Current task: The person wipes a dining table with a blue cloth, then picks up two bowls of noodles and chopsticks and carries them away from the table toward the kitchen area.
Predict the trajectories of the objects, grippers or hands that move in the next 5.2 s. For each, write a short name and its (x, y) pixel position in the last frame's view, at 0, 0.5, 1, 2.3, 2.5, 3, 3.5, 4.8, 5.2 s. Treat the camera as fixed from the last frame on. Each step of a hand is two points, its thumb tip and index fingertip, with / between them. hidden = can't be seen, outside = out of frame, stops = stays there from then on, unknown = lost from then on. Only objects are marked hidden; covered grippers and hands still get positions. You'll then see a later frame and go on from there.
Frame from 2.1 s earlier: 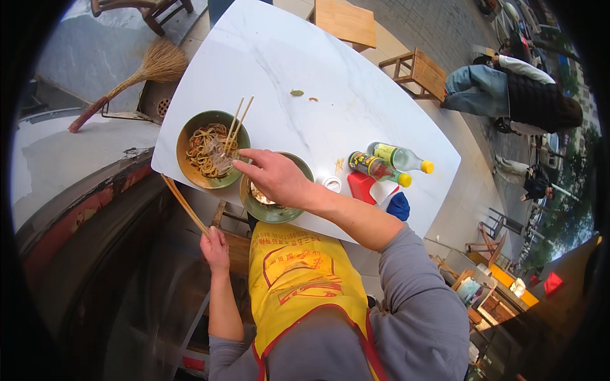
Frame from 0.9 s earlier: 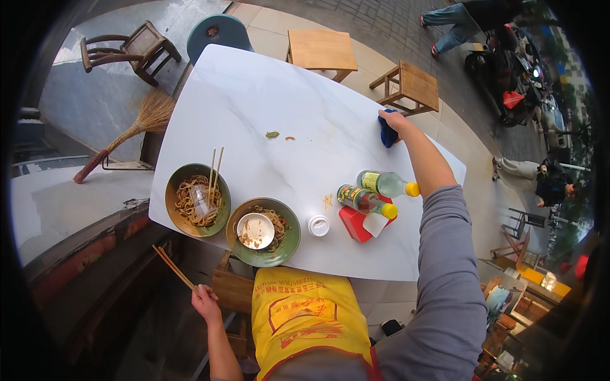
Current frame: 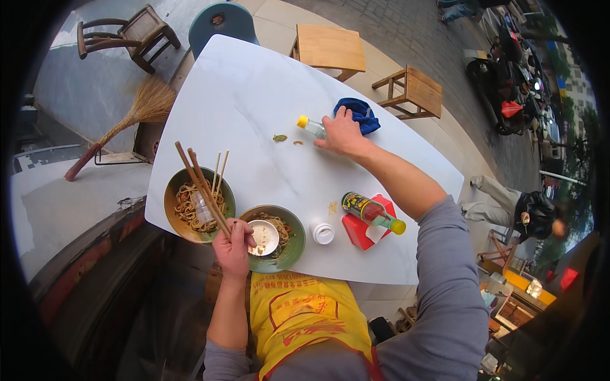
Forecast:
blue cloth: (357, 114) (364, 116) (367, 124) (390, 103) (347, 93) (219, 58) (182, 89) (141, 180) (217, 205)
green bowl of noodles with plastic cup: (199, 205) (199, 205) (199, 205) (199, 205) (199, 205) (199, 205) (199, 205) (193, 269) (190, 282)
brown wooden chopsticks: (204, 190) (333, 84) (429, 128) (173, 250) (165, 276) (177, 285) (179, 276) (169, 286) (167, 300)
clear bottle with yellow cap: (322, 131) (362, 142) (409, 178) (391, 196) stops
clear plastic cup: (203, 208) (203, 208) (203, 208) (203, 208) (203, 208) (203, 208) (203, 208) (199, 271) (195, 285)
left hand: (239, 221)/(248, 226) (351, 122)/(335, 112) (402, 175)/(402, 162) (214, 287)/(219, 269) (196, 299)/(202, 291) (201, 300)/(206, 299) (204, 290)/(210, 291) (201, 290)/(201, 287) (199, 302)/(198, 299)
right hand: (317, 144)/(331, 122) (339, 143)/(353, 130) (369, 146)/(364, 130) (392, 100)/(393, 92) (337, 95)/(354, 85) (239, 73)/(229, 58) (206, 92)/(189, 92) (168, 179)/(152, 178) (241, 202)/(239, 209)

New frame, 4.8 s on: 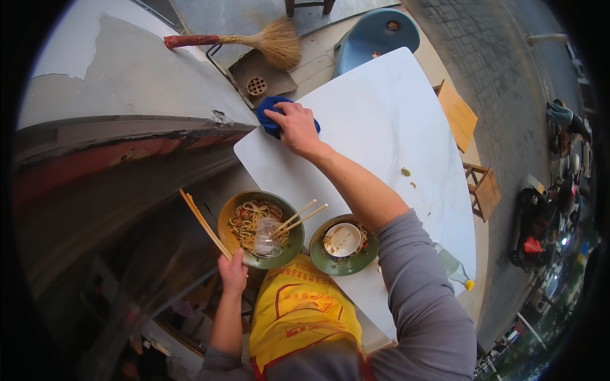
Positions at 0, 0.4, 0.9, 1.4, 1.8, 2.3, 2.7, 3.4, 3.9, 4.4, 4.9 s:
blue cloth: (276, 114) (330, 189) (390, 177) (408, 165) (324, 112) (312, 179) (399, 184) (442, 198) (408, 201) (412, 194) (380, 243)
green bowl of noodles with plastic cup: (260, 230) (244, 240) (268, 222) (305, 187) (268, 237) (255, 253) (305, 187) (327, 169) stops
green bowl with small white dish: (344, 245) (344, 245) (344, 245) (344, 245) (344, 245) (344, 245) (344, 245) (344, 245) (341, 241) (307, 262) (280, 275)
brown wooden chopsticks: (206, 225) (194, 237) (215, 223) (247, 171) (214, 227) (207, 244) (243, 163) (281, 201) (304, 216) (256, 248) (236, 269)
clear plastic cup: (266, 236) (249, 247) (271, 227) (311, 193) (274, 243) (261, 259) (310, 194) (333, 173) stops
left hand: (241, 249)/(241, 246) (229, 258)/(229, 254) (250, 241)/(250, 237) (274, 205)/(275, 202) (247, 252)/(248, 251) (239, 267)/(239, 265) (267, 196)/(269, 189) (292, 227)/(296, 225) (309, 250)/(310, 246) (281, 275)/(279, 274) (264, 290)/(261, 289)
right hand: (285, 129)/(270, 116) (339, 198)/(334, 203) (407, 178)/(390, 177) (417, 176)/(407, 163) (330, 126)/(324, 105) (321, 186)/(317, 190) (413, 189)/(400, 186) (448, 199)/(447, 188) (419, 203)/(423, 191) (417, 196)/(423, 183) (391, 249)/(391, 235)

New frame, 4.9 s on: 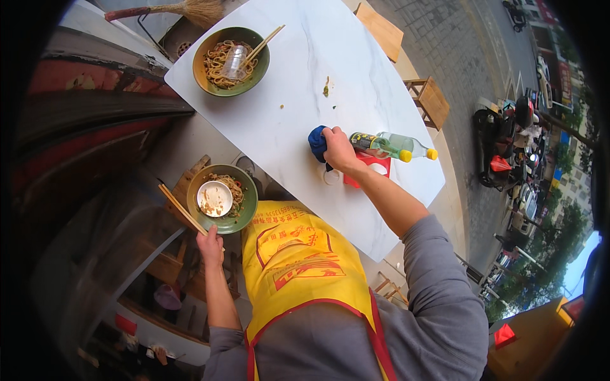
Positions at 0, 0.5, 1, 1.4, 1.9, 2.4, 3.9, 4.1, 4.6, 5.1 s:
blue cloth: (318, 144) (323, 133) (336, 82) (252, 133) (251, 163) (272, 103) (372, 93) (345, 88) (223, 105) (286, 93)
green bowl with small white dish: (222, 198) (222, 193) (229, 171) (229, 164) (231, 172) (228, 164) (230, 161) (229, 158) (217, 149) (198, 167)
brown wooden chopsticks: (183, 210) (188, 202) (197, 175) (197, 164) (200, 173) (196, 169) (197, 163) (196, 161) (187, 154) (167, 180)
left hand: (215, 226)/(212, 225) (215, 219)/(212, 218) (219, 194)/(217, 193) (219, 186)/(216, 186) (221, 194)/(220, 192) (217, 189)/(216, 188) (219, 185)/(217, 184) (218, 183)/(217, 181) (209, 175)/(207, 176) (194, 197)/(191, 195)
right hand: (332, 148)/(327, 133) (331, 138)/(338, 123) (340, 94)/(338, 74) (275, 141)/(260, 125) (274, 172)/(262, 158) (282, 122)/(273, 105) (372, 97)/(378, 92) (337, 99)/(349, 91) (238, 125)/(227, 113) (295, 89)/(284, 73)

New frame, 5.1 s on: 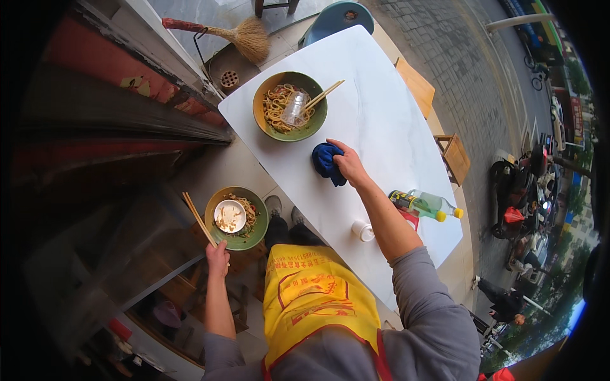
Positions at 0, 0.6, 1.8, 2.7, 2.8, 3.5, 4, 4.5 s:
blue cloth: (328, 162) (320, 134) (334, 225) (373, 336) (363, 343) (344, 346) (360, 340) (379, 361)
green bowl of noodles with plastic cup: (290, 107) (290, 107) (337, 177) (416, 322) (406, 332) (380, 346) (392, 337) (408, 357)
green bowl with small white dish: (235, 218) (222, 239) (246, 114) (437, 233) (438, 252) (423, 268) (391, 238) (397, 253)
brown wooden chopsticks: (200, 220) (182, 250) (190, 64) (471, 195) (472, 221) (451, 246) (401, 217) (405, 237)
clear plastic cup: (295, 109) (295, 109) (340, 185) (415, 327) (406, 336) (378, 349) (390, 340) (407, 359)
left hand: (225, 241)/(222, 239) (217, 268)/(214, 262) (200, 151)/(205, 137) (421, 234)/(428, 224) (435, 248)/(435, 243) (423, 260)/(423, 259) (382, 233)/(382, 231) (388, 255)/(388, 251)
right hand: (337, 159)/(328, 141) (323, 113)/(317, 124) (342, 202)/(337, 199) (391, 327)/(382, 328) (381, 337)/(371, 337) (355, 349)/(353, 346) (370, 343)/(369, 338) (388, 363)/(386, 357)

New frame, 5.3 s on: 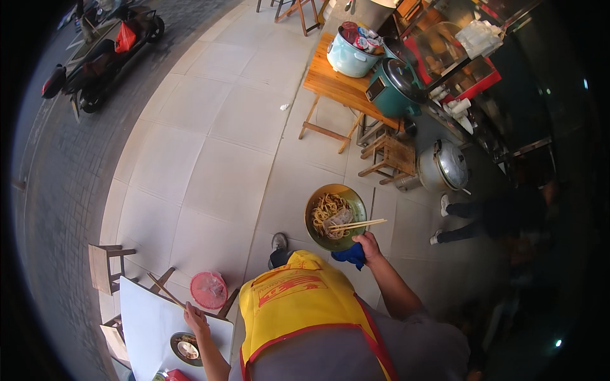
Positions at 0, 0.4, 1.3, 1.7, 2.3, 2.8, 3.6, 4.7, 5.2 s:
blue cloth: (350, 255) (376, 214) (360, 194) (376, 215) (350, 231) (297, 227) (304, 239) (395, 280) (418, 295)
green bowl of noodles with plastic cup: (335, 217) (369, 177) (360, 162) (367, 184) (329, 193) (254, 203) (269, 209) (402, 249) (429, 274)
green bowl with small white dish: (189, 349) (189, 349) (189, 349) (189, 349) (189, 349) (189, 349) (182, 349) (346, 197) (427, 213)
brown wooden chopsticks: (167, 291) (218, 181) (258, 99) (242, 173) (169, 289) outside (191, 372) (307, 170) (412, 182)
clear plastic cup: (338, 222) (372, 182) (362, 166) (369, 188) (334, 196) (263, 204) (274, 212) (403, 253) hidden
left hand: (186, 304)/(193, 313) (228, 200)/(227, 212) (257, 117)/(251, 128) (252, 190)/(251, 205) (192, 295)/(201, 304) (209, 380)/(213, 376) (199, 357)/(199, 352) (314, 215)/(313, 213) (407, 212)/(408, 210)
right hand: (354, 238)/(348, 235) (382, 197)/(376, 194) (369, 182)/(365, 181) (381, 201)/(376, 199) (352, 209)/(342, 206) (286, 207)/(282, 208) (297, 219)/(297, 223) (407, 272)/(403, 269) (430, 289)/(426, 286)

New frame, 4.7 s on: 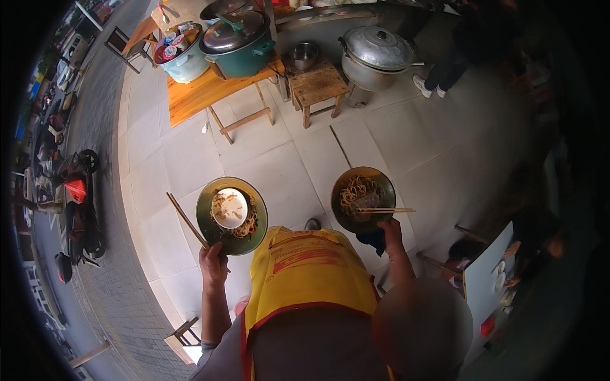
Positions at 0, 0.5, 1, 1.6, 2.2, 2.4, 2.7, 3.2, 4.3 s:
blue cloth: (373, 240) (423, 233) (466, 214) (499, 199) (514, 168) (518, 152) (521, 132) (523, 115) (546, 114)
green bowl of noodles with plastic cup: (363, 200) (429, 200) (474, 189) (502, 177) (516, 156) (519, 142) (519, 122) (521, 107) (547, 111)
green bowl with small white dish: (232, 215) (356, 151) (458, 119) (502, 127) (522, 108) (524, 98) (523, 85) (525, 78) (543, 89)
brown wooden chopsticks: (188, 221) (307, 134) (420, 102) (482, 100) (504, 92) (507, 84) (508, 73) (513, 68) (536, 79)
clear plastic cup: (367, 205) hidden hidden (502, 180) (516, 158) (519, 144) (520, 124) (522, 108) (547, 112)
left hand: (221, 246)/(219, 245) (323, 171)/(322, 169) (427, 131)/(427, 131) (482, 125)/(482, 123) (504, 105)/(503, 105) (507, 96)/(507, 96) (510, 84)/(509, 84) (514, 77)/(513, 77) (536, 85)/(536, 85)
right hand: (382, 225)/(378, 222) (435, 218)/(432, 214) (477, 205)/(472, 202) (507, 196)/(503, 193) (520, 168)/(516, 166) (522, 152)/(519, 150) (524, 131)/(521, 130) (525, 114)/(523, 113) (548, 115)/(547, 115)

